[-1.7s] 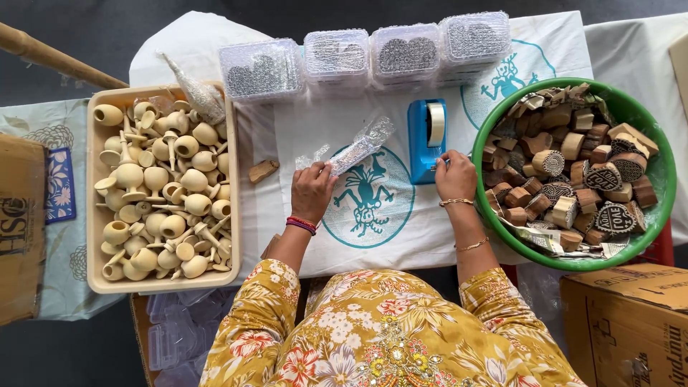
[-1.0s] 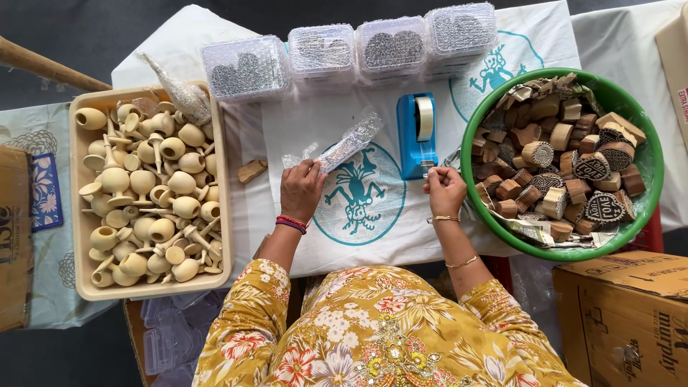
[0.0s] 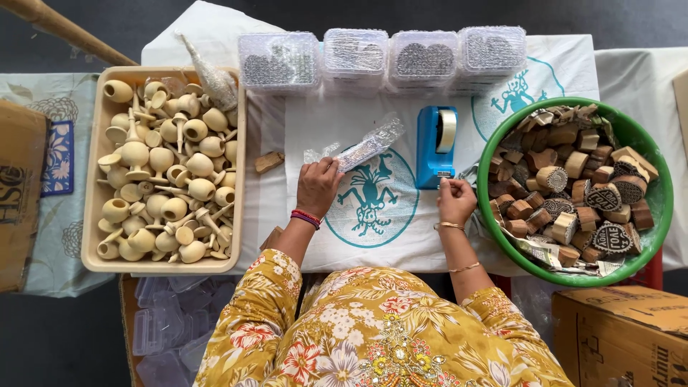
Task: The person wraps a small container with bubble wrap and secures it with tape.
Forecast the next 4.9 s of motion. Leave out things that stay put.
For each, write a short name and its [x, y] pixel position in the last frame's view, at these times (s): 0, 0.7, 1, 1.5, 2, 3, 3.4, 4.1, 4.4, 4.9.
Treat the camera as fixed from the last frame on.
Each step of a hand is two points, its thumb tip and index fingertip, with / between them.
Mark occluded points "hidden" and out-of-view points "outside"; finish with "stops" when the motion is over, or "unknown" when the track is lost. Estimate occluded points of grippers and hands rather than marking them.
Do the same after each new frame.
small plastic container in bubble wrap: [360, 151] [363, 153] [363, 151] [362, 151] [359, 151] [360, 150] [366, 167] [365, 164] [367, 160] [368, 153]
left hand: [343, 175]/[336, 161] [346, 179]/[340, 163] [344, 177]/[341, 164] [344, 176]/[339, 161] [345, 179]/[347, 146] [346, 175]/[342, 154] [359, 197]/[357, 174] [341, 217]/[336, 209] [324, 197]/[312, 180] [319, 197]/[320, 181]
right hand: [443, 178]/[445, 183] [365, 169]/[365, 166] [347, 154]/[349, 152] [347, 157]/[355, 138] [347, 157]/[359, 145] [351, 161]/[353, 142] [366, 165]/[382, 161] [377, 171]/[379, 153] [379, 165]/[378, 145] [388, 150]/[388, 134]

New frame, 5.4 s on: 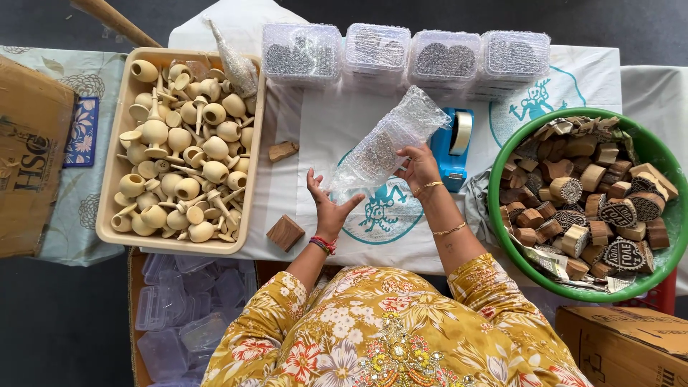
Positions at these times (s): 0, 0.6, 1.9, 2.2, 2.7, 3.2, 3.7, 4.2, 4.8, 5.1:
small plastic container in bubble wrap: [385, 151] [380, 156] [365, 160] [367, 161] [370, 160] [367, 167] [368, 175] [368, 173] [364, 163] [365, 162]
left hand: [361, 195]/[311, 169] [342, 205]/[332, 195] [365, 162]/[362, 154] [364, 159]/[354, 154] [353, 163]/[333, 138] [359, 167]/[355, 152] [358, 166]/[358, 161] [356, 172]/[358, 169] [358, 178]/[361, 174] [357, 183]/[361, 173]
right hand: [400, 151]/[404, 136] [391, 159]/[394, 142] [375, 180]/[372, 151] [368, 170]/[376, 155] [372, 161]/[392, 147] [386, 162]/[380, 157] [380, 166]/[371, 158] [380, 174]/[373, 165] [368, 169]/[379, 158] [368, 171]/[372, 148]

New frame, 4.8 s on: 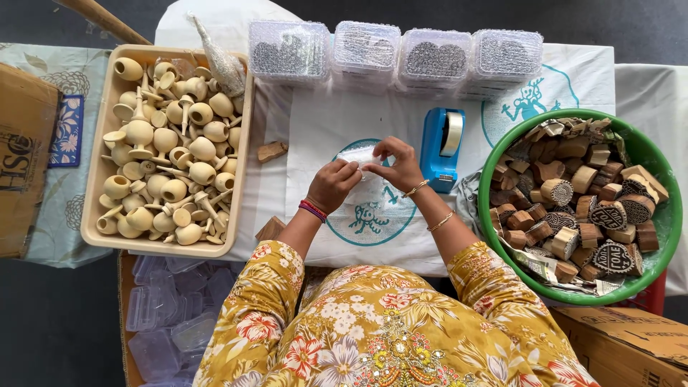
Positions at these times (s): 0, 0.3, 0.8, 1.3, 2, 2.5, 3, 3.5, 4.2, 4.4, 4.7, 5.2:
left hand: [354, 176]/[357, 172] [354, 181]/[357, 171] [361, 176]/[350, 159] [365, 179]/[352, 163] [367, 181]/[356, 167] [370, 180]/[357, 167] [370, 181]/[357, 166] [370, 179]/[356, 164] [364, 168]/[351, 154] stops
right hand: [364, 167]/[375, 156] [364, 169]/[368, 146] [365, 180]/[377, 145] [398, 166]/[403, 164] [450, 152]/[453, 155] [451, 161]/[448, 164] [446, 173]/[445, 176] [446, 178]/[444, 180] [428, 182]/[428, 183] [385, 184]/[388, 180] [373, 166]/[389, 153] [371, 168]/[386, 161]

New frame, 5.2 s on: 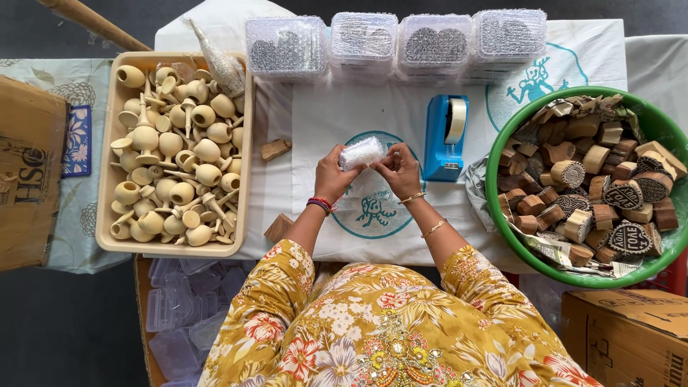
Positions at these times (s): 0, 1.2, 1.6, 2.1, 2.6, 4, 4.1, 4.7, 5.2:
small plastic container in bubble wrap: [362, 154] [363, 159] [366, 161] [376, 155] [362, 181] [367, 157] [369, 153] [367, 165] [370, 169]
left hand: [366, 167]/[351, 155] [366, 170]/[352, 156] [347, 178]/[336, 159] [342, 181]/[350, 162] [348, 191]/[348, 177] [361, 164]/[350, 149] [355, 164]/[346, 144] [363, 163]/[358, 148] [361, 168]/[364, 156]
right hand: [371, 163]/[387, 156] [372, 178]/[383, 144] [382, 172]/[380, 161] [382, 181]/[414, 134] [367, 191]/[373, 164] [373, 166]/[379, 152] [375, 163]/[384, 148] [377, 170]/[379, 149] [376, 159]/[375, 144]

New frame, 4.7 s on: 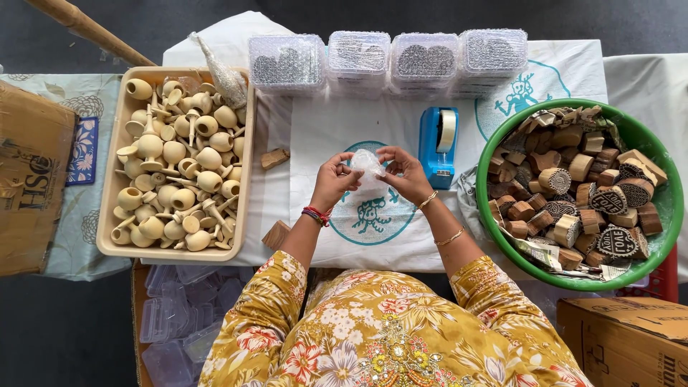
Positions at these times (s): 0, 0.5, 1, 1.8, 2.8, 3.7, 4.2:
left hand: [361, 170]/[356, 155] [359, 175]/[363, 164] [361, 172]/[363, 166] [358, 179]/[363, 169] [366, 182]/[350, 163] [363, 188]/[342, 161] [366, 197]/[358, 176]
right hand: [375, 176]/[377, 156] [375, 165]/[374, 151] [381, 179]/[385, 168] [382, 178]/[378, 172] [370, 182]/[383, 172] [371, 193]/[377, 172] [414, 171]/[422, 152]

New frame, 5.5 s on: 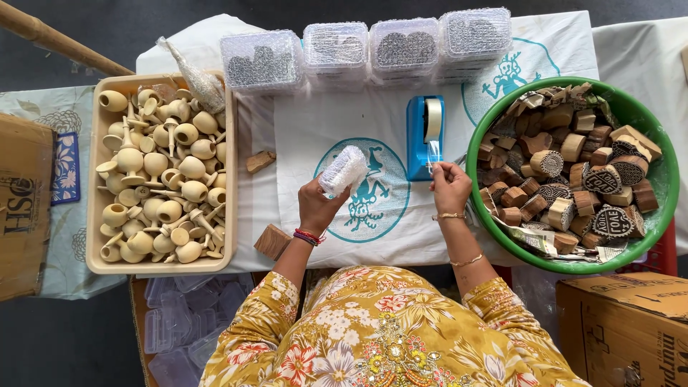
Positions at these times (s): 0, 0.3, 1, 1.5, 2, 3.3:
small plastic container in bubble wrap: [343, 172] [345, 170] [350, 170] [350, 171] [359, 164] [349, 185]
left hand: [351, 187]/[341, 177] [353, 186]/[344, 176] [357, 186]/[352, 179] [358, 190]/[353, 181] [349, 180]/[353, 158] [338, 170]/[337, 160]
right hand: [434, 164]/[434, 165] [434, 174]/[432, 175] [375, 191]/[381, 180] [370, 178]/[385, 172] [385, 156]/[373, 144] [365, 208]/[352, 160]

